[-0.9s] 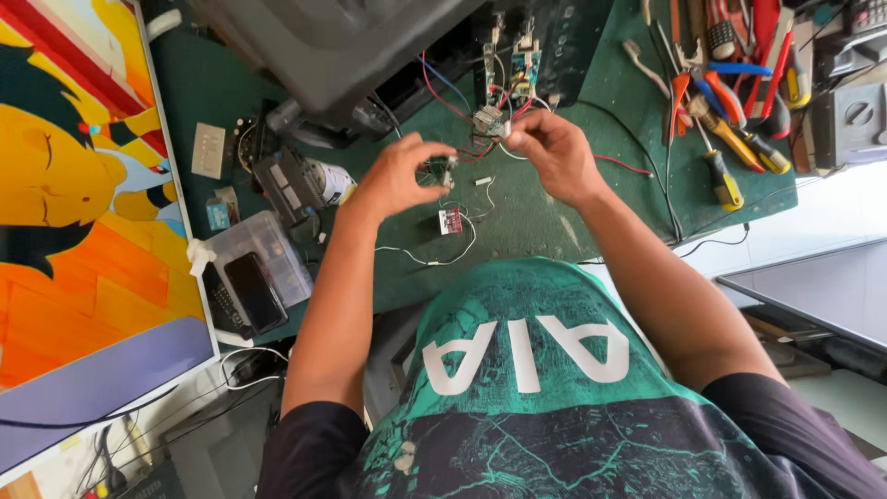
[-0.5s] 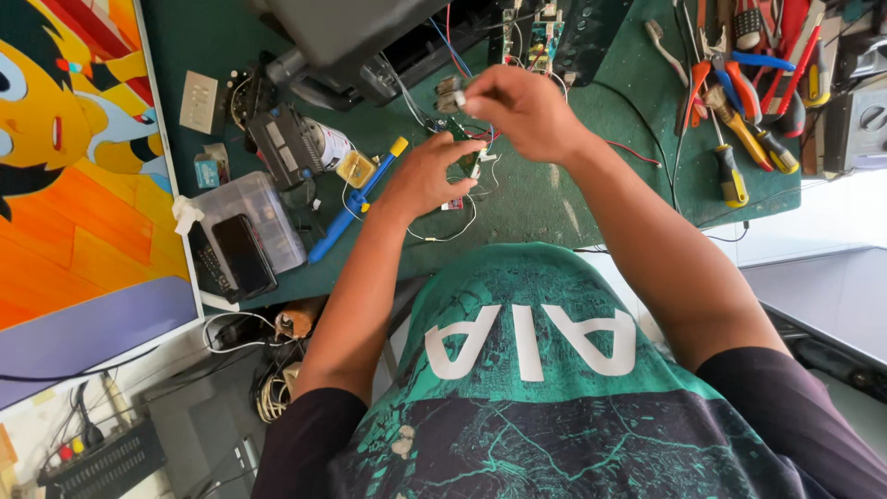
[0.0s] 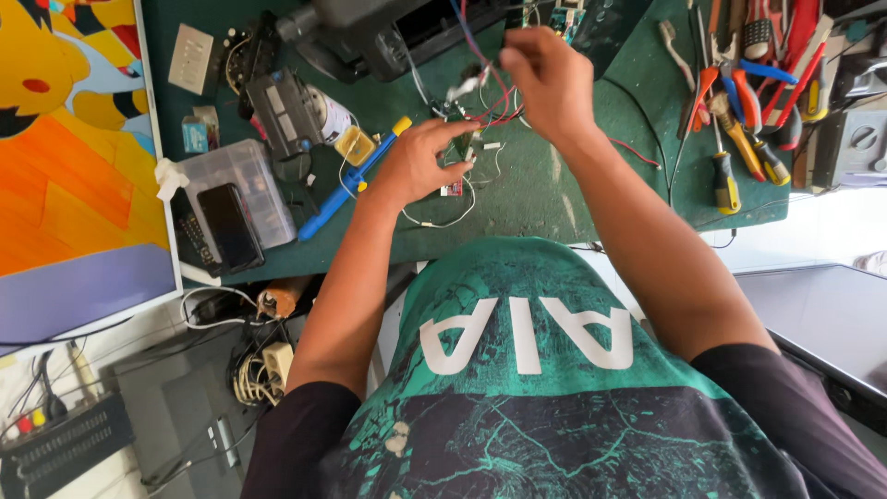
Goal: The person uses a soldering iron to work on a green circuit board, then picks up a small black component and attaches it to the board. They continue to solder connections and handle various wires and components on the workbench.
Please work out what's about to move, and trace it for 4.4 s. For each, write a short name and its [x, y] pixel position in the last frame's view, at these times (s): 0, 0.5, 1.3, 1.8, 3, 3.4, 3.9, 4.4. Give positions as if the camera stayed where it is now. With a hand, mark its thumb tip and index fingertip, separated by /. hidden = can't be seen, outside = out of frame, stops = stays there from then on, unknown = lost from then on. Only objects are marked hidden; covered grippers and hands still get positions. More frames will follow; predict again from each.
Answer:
long green circuit board: [462, 140] [455, 138] [439, 111] stops
black control panel with electronics: [599, 28] [599, 28] [599, 28] [599, 28] [567, 117] [530, 116] [523, 125] [531, 115]
small wired board with metal sockets: [462, 89] [498, 102] [589, 132] [561, 168] [515, 130] [486, 138] stops
left hand: [469, 164]/[480, 127] [462, 162]/[473, 118] [552, 164]/[547, 116] [577, 182]/[567, 165] [524, 135]/[515, 132] [491, 133]/[486, 143] [473, 121]/[469, 134] [485, 126]/[481, 138]
right hand: [511, 59]/[510, 48] [520, 134]/[532, 115] [618, 77]/[602, 53] [669, 28]/[666, 24] [588, 89]/[613, 63] [563, 94]/[592, 40] [523, 123]/[526, 98] [514, 117]/[519, 94]

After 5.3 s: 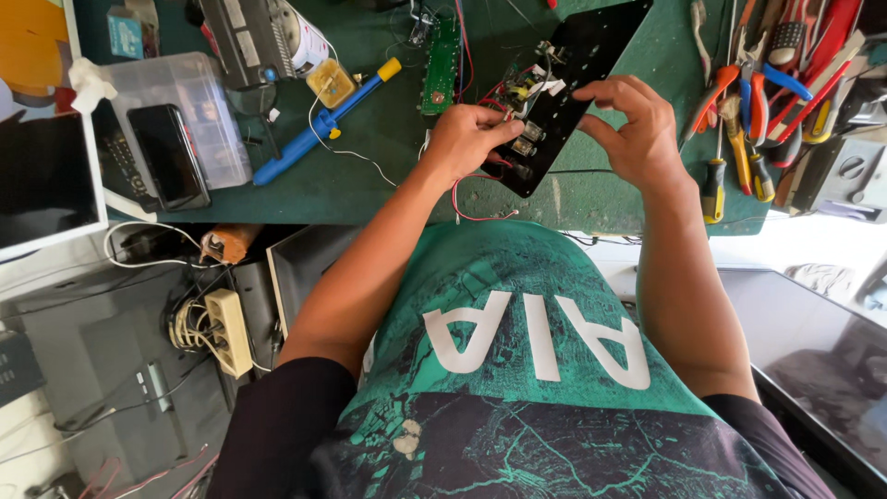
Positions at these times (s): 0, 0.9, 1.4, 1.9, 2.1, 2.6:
left hand: [522, 125]/[519, 130] [529, 125]/[524, 137] [528, 125]/[506, 149] [531, 129]/[491, 148] [531, 131]/[508, 142] [497, 132]/[501, 124]

